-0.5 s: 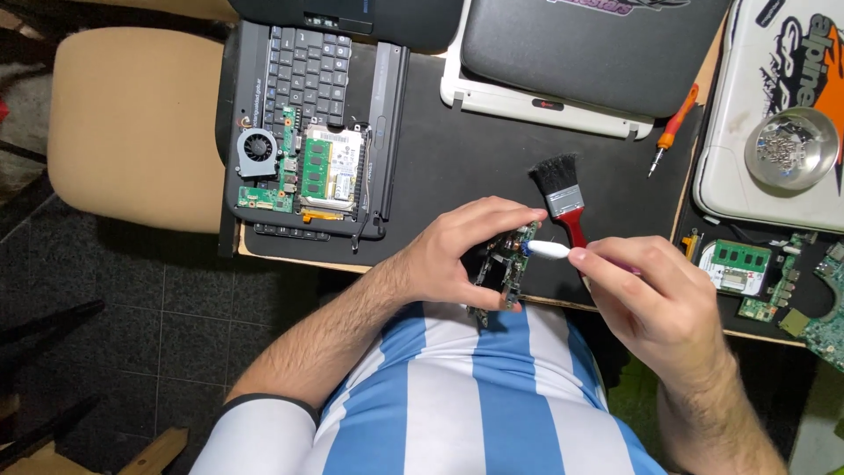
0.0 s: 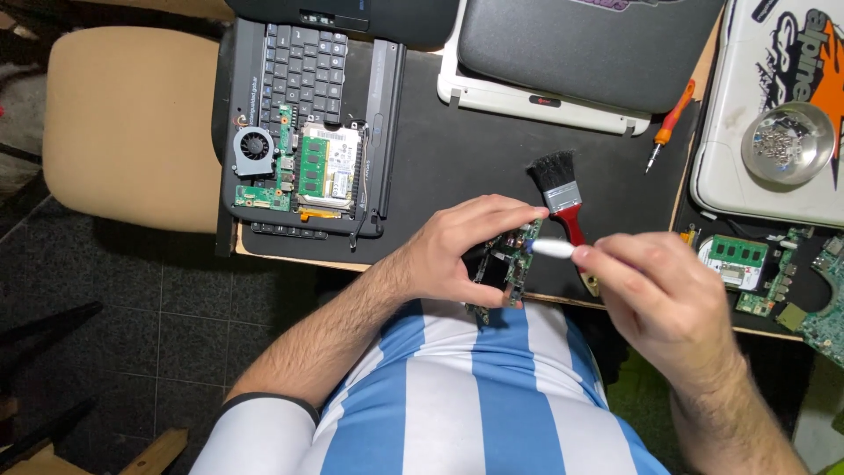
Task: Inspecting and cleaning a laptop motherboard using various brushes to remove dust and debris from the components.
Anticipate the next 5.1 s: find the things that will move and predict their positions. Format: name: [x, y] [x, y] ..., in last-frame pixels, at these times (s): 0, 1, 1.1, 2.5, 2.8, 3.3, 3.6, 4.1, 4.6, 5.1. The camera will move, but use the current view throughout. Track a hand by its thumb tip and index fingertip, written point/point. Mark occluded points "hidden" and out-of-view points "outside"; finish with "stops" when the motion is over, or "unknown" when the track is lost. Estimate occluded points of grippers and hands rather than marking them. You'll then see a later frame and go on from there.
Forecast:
green laptop motherboard: [508, 269] [505, 267] [505, 267] [520, 260] stops
white toothbrush with blue bristles: [568, 251] [563, 247] [561, 249] [591, 239] [585, 243] [575, 245] [575, 246] [573, 247] [577, 259] [560, 248]
left hand: [518, 293]/[540, 214] [520, 296]/[539, 211] [521, 297]/[539, 211] [544, 297]/[556, 197] [542, 299]/[554, 197] [541, 297]/[553, 204] [533, 295]/[550, 205] [534, 294]/[549, 203] [530, 289]/[548, 204] [539, 297]/[552, 204]
right hand: [595, 258]/[582, 250] [589, 254]/[574, 247] [592, 259]/[571, 249] [605, 247]/[596, 230] [603, 255]/[590, 242] [600, 257]/[578, 249] [605, 252]/[585, 242] [604, 259]/[581, 244] [603, 272]/[584, 251] [589, 262]/[561, 248]

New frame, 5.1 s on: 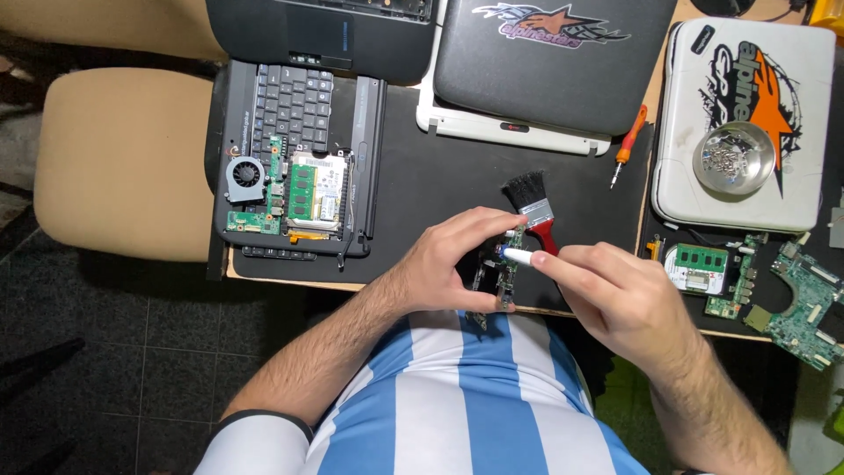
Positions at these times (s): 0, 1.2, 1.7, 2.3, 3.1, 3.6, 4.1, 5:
white toothbrush with blue bristles: [533, 259] [530, 262] [530, 257] [546, 255] [556, 274] [529, 257] [534, 270] [528, 257]
right hand: [561, 271]/[534, 258] [561, 273]/[530, 257] [566, 264]/[533, 253] [568, 266]/[552, 248] [575, 279]/[551, 257] [542, 272]/[526, 254] [554, 283]/[537, 256] [550, 270]/[525, 248]

